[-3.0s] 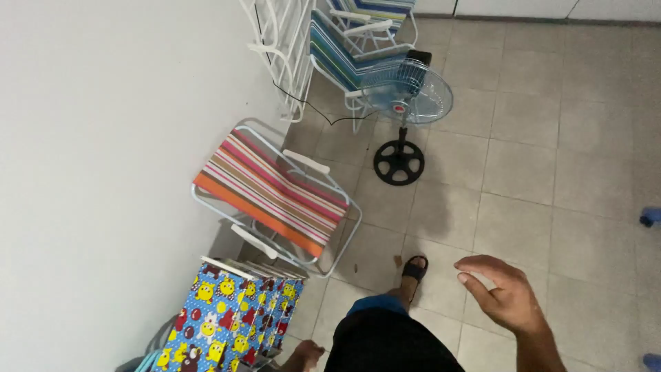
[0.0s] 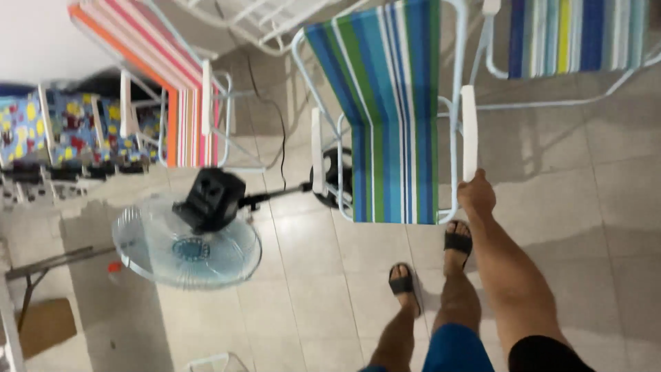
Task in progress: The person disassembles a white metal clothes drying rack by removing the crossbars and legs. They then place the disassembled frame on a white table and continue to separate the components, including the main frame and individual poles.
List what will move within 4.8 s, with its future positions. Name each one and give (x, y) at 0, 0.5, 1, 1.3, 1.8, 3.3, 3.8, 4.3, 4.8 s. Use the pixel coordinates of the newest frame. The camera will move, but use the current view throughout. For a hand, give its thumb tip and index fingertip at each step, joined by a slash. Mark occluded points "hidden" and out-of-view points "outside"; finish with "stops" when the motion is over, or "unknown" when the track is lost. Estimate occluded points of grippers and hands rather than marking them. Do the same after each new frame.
green and blue striped beach chair: (390, 122) (499, 216) (640, 234) (640, 234) (640, 234) hidden hidden hidden hidden
white rack section with crossbars: (266, 19) (266, 19) (266, 19) (266, 19) (266, 19) (298, 11) outside outside (336, 5)
right hand: (463, 182)/(476, 176) (559, 296)/(578, 306) (592, 347)/(583, 336) (496, 274)/(499, 268) outside outside outside outside outside

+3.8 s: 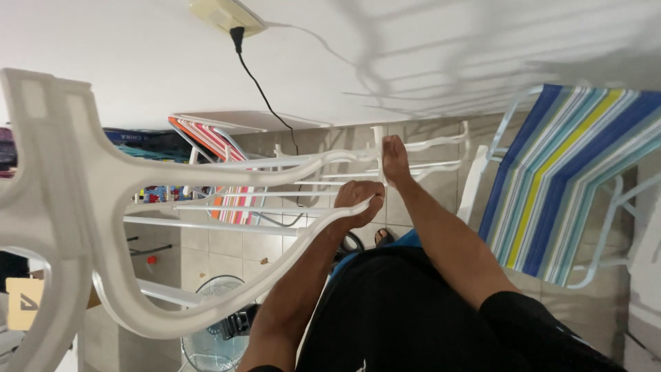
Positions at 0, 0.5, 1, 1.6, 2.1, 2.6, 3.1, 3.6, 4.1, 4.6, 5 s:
white rack section with crossbars: (356, 168) (354, 170) (352, 171) (368, 171) (362, 166) (377, 166) (380, 164) (390, 164) (401, 166) (407, 192) (378, 242)
large white multi-tier hanging rack: (176, 207) (182, 211) (176, 221) (178, 221) (172, 216) (179, 217) (183, 216) (178, 223) (173, 218) (320, 175) (320, 175)
left hand: (379, 199)/(378, 201) (379, 197)/(377, 200) (379, 196)/(378, 201) (382, 201)/(387, 194) (370, 172)/(371, 166) (385, 152)/(382, 156) (382, 146)/(379, 146) (392, 160)/(386, 149) (386, 162)/(378, 141) (314, 225)/(315, 211) (332, 345)/(332, 332)
right hand: (391, 137)/(389, 150) (389, 136)/(390, 149) (388, 137)/(385, 150) (383, 147)/(385, 137) (384, 137)/(382, 137) (386, 139)/(384, 140) (384, 137)/(383, 137) (387, 136)/(384, 135) (371, 155)/(378, 157) (368, 191)/(378, 189) (356, 240)/(367, 225)

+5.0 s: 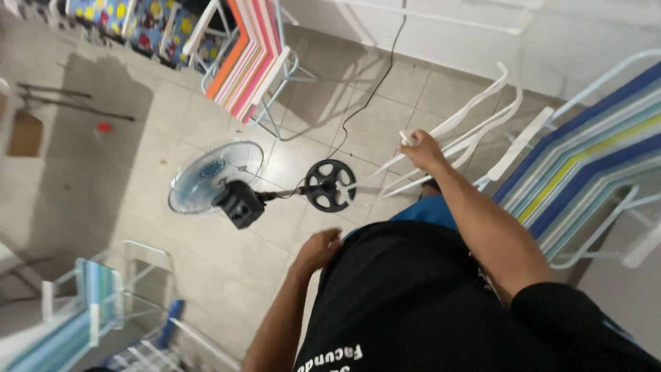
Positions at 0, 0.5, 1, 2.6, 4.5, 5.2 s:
white rack section with crossbars: (432, 150) (352, 224) (252, 310) outside outside outside
left hand: (339, 241)/(339, 231) (310, 334)/(314, 332) (332, 367)/(335, 363) (119, 250)/(128, 251) outside outside
right hand: (398, 147)/(410, 138) (357, 209)/(367, 213) (264, 271)/(271, 272) outside outside outside

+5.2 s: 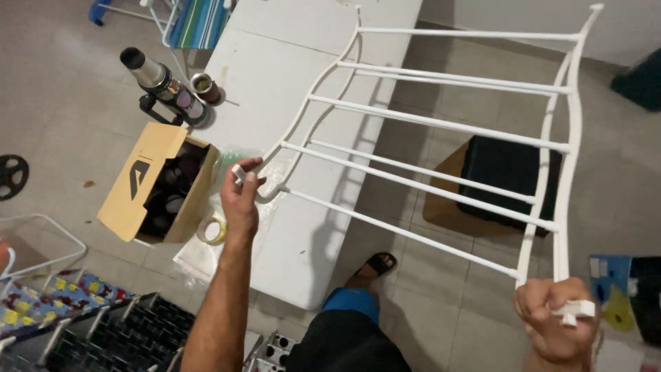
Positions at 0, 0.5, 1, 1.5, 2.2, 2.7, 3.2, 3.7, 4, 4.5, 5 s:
white rack section with crossbars: (429, 150) (409, 44) (392, 11) outside outside outside outside outside outside outside outside
left hand: (250, 176)/(253, 165) (296, 107)/(309, 114) (360, 58)/(367, 74) outside/(343, 2) (329, 53)/(315, 63) (359, 21)/(364, 31) outside outside outside outside outside
right hand: (535, 311)/(557, 314) (554, 83)/(561, 87) outside outside outside outside outside outside outside outside outside

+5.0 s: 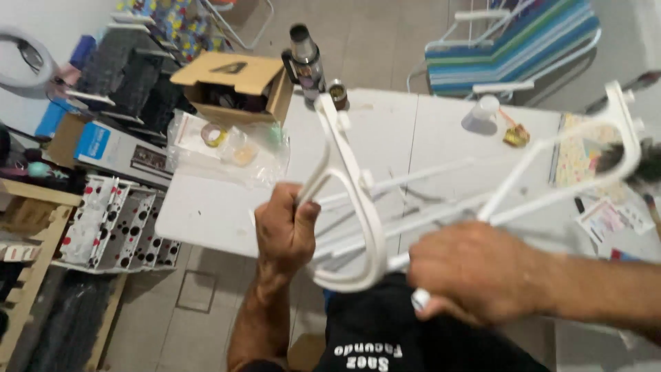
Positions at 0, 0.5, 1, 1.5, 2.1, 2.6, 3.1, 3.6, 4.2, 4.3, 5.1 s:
white rack section with crossbars: (423, 212) (440, 232) (437, 205) (436, 192) (449, 192) (418, 178) (454, 185) (472, 187) (481, 220) (480, 233) (452, 197)
left hand: (310, 199)/(306, 201) (332, 219)/(331, 214) (310, 217)/(313, 170) (401, 252)/(388, 229) (354, 213)/(351, 193) (323, 193)/(323, 187) (390, 221)/(385, 212) (414, 237)/(410, 227) (389, 247)/(390, 221) (388, 230)/(382, 190) (371, 172)/(354, 184)
right hand: (420, 318)/(434, 288) (360, 223)/(376, 222) (379, 258)/(407, 264) (389, 237)/(421, 241) (417, 210)/(415, 200) (510, 130)/(513, 107) (488, 262)/(561, 277) (449, 222)/(461, 206) (410, 189)/(398, 198) (399, 201)/(397, 218) (407, 188)/(407, 163)

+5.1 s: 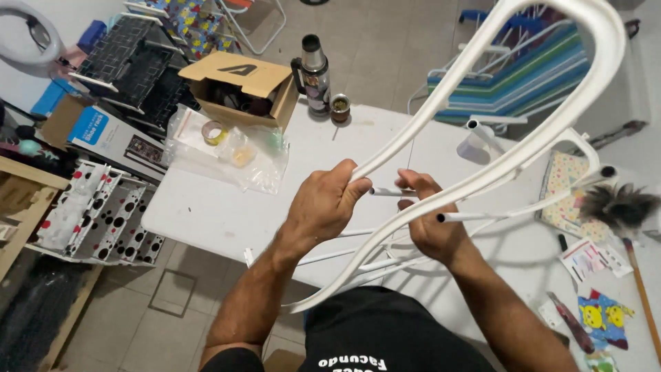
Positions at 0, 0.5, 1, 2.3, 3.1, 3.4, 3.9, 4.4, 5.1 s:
white rack section with crossbars: (444, 212) (448, 208) (444, 196) (472, 212) (462, 206) (460, 244) (450, 291) (456, 284) (420, 298)
left hand: (369, 181)/(352, 192) (380, 179)/(364, 161) (363, 223)/(362, 216) (407, 257)/(393, 251) (404, 247)/(391, 236) (431, 300)/(421, 275) (405, 277)/(405, 252) (413, 261)/(398, 247) (414, 293)/(398, 270)
right hand: (402, 201)/(404, 177) (374, 258)/(373, 265) (373, 250)/(390, 259) (400, 263)/(418, 288) (437, 271)/(402, 274) (374, 229)/(369, 202) (378, 254)/(370, 265) (396, 272)/(391, 266) (411, 290)/(393, 280)

